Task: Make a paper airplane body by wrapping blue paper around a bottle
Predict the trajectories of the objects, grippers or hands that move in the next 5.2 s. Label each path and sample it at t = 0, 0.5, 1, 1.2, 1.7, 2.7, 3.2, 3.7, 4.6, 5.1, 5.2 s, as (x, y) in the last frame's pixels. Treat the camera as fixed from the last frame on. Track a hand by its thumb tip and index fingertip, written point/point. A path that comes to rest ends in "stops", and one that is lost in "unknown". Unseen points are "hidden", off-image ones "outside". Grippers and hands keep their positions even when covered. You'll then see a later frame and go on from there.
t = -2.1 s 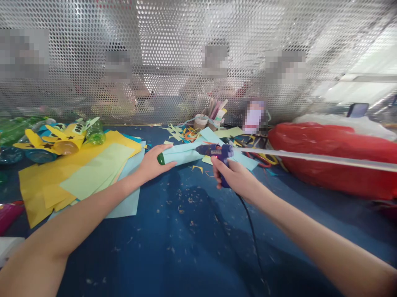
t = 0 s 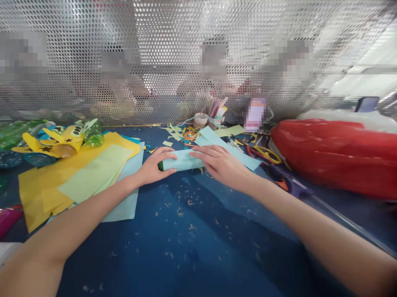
left hand: (175, 169)/(176, 160) (175, 170)/(175, 162) (171, 161)/(174, 155) (170, 159)/(172, 154) (169, 158)/(163, 156) (170, 162)/(177, 159) (171, 162)/(174, 158) (170, 162)/(174, 158) (170, 161)/(173, 152) (171, 159)/(168, 148) (174, 163)/(169, 147)
right hand: (204, 162)/(190, 156) (208, 157)/(200, 155) (211, 157)/(203, 153) (211, 157)/(203, 153) (210, 157)/(201, 152) (199, 166)/(189, 157) (200, 164)/(193, 156) (208, 156)/(200, 154) (218, 144)/(221, 153) (207, 153)/(226, 168) (204, 155)/(220, 171)

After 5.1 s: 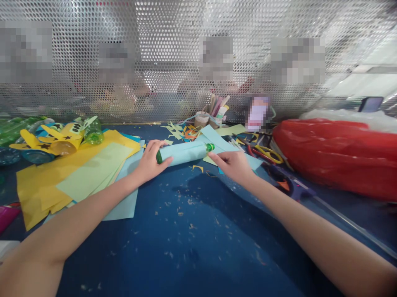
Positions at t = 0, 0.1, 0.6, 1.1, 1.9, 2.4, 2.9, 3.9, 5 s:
green bottle wrapped in light blue paper: (184, 153) (184, 153) (191, 148) (197, 148) (199, 152) (199, 152) (199, 151) (199, 150) (187, 174)
left hand: (171, 158)/(168, 146) (174, 162)/(169, 145) (178, 170)/(172, 144) (178, 172)/(177, 145) (178, 175)/(184, 154) (178, 175)/(184, 154) (178, 175)/(183, 154) (177, 174)/(183, 153) (192, 175)/(187, 150)
right hand: (208, 152)/(227, 167) (205, 154)/(221, 170) (200, 156)/(195, 150) (208, 151)/(207, 138) (215, 144)/(216, 132) (211, 149)/(215, 130) (209, 154)/(214, 131) (210, 155)/(214, 133) (226, 177)/(227, 177)

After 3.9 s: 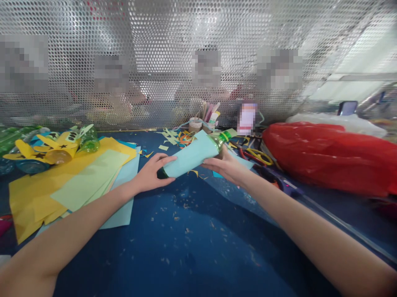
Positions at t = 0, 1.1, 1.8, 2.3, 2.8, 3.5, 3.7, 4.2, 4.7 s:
green bottle wrapped in light blue paper: (192, 155) (182, 178) (177, 171) (184, 179) (186, 181) (188, 184) stops
dark blue hot glue gun: (283, 186) (283, 186) (273, 181) (261, 176) (265, 182) (251, 174) (249, 172) (242, 182) (239, 184)
left hand: (173, 178)/(177, 158) (185, 179)/(181, 155) (174, 166)/(176, 153) (184, 180)/(181, 150) (189, 188)/(196, 166) (191, 195)/(197, 168) (191, 195)/(197, 169) (191, 195)/(194, 169) (192, 195)/(193, 169)
right hand: (202, 159)/(206, 138) (219, 180)/(221, 180) unknown

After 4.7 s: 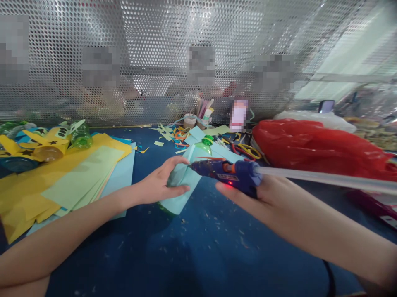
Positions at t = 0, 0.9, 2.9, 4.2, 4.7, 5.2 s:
green bottle wrapped in light blue paper: (184, 178) (185, 178) (172, 164) (185, 165) stops
dark blue hot glue gun: (231, 173) (241, 162) (286, 180) (282, 178) stops
left hand: (187, 187)/(188, 163) (188, 190)/(190, 165) (174, 160)/(174, 148) (176, 176)/(187, 165) stops
right hand: (217, 182)/(215, 178) (224, 171)/(220, 167) (277, 166)/(300, 190) (191, 141)/(185, 145) (185, 157)/(187, 141) (196, 141)/(190, 147)

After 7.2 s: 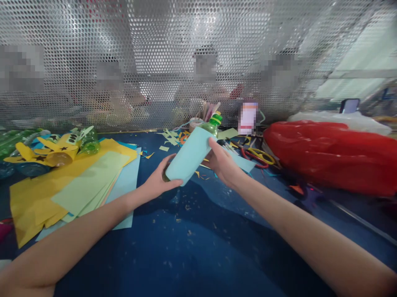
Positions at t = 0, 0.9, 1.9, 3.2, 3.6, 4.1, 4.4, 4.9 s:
green bottle wrapped in light blue paper: (191, 154) (159, 143) (162, 144) (158, 146) stops
wide light blue paper strip: (238, 160) (238, 160) (232, 147) (214, 145) (222, 144) (214, 150) stops
left hand: (183, 181)/(176, 155) (153, 149)/(144, 142) (160, 157)/(161, 149) (173, 171)/(176, 166) stops
right hand: (207, 138)/(198, 141) (227, 146)/(225, 144) (230, 130)/(226, 120) (227, 144)/(219, 141) (232, 149)/(223, 144) (218, 152)/(213, 150) (209, 163)/(216, 156) (210, 166)/(215, 161)

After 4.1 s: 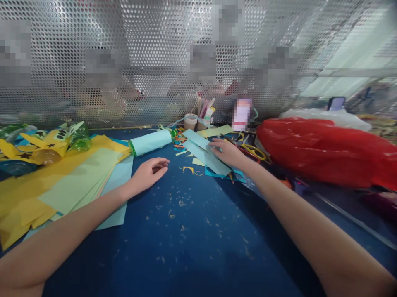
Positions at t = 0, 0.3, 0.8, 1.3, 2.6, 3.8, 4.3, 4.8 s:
narrow light blue paper strip: (207, 158) (203, 157) (202, 157) (203, 157) (178, 184) (191, 207) (184, 214) (184, 222)
teal paper cutout scrap: (224, 174) (224, 174) (224, 174) (224, 174) (197, 194) (187, 154) stops
left hand: (167, 168)/(170, 164) (167, 168)/(170, 164) (167, 168)/(169, 164) (167, 169)/(170, 165) (162, 160)/(161, 146) (175, 184)/(186, 177) (169, 181)/(179, 183) (172, 181)/(160, 194)
right hand: (212, 148)/(207, 146) (203, 159)/(210, 152) (204, 162)/(209, 158) (206, 161)/(208, 161) (203, 205)/(192, 187) (207, 149)/(198, 141) (239, 144)/(236, 145) (228, 150)/(226, 150)

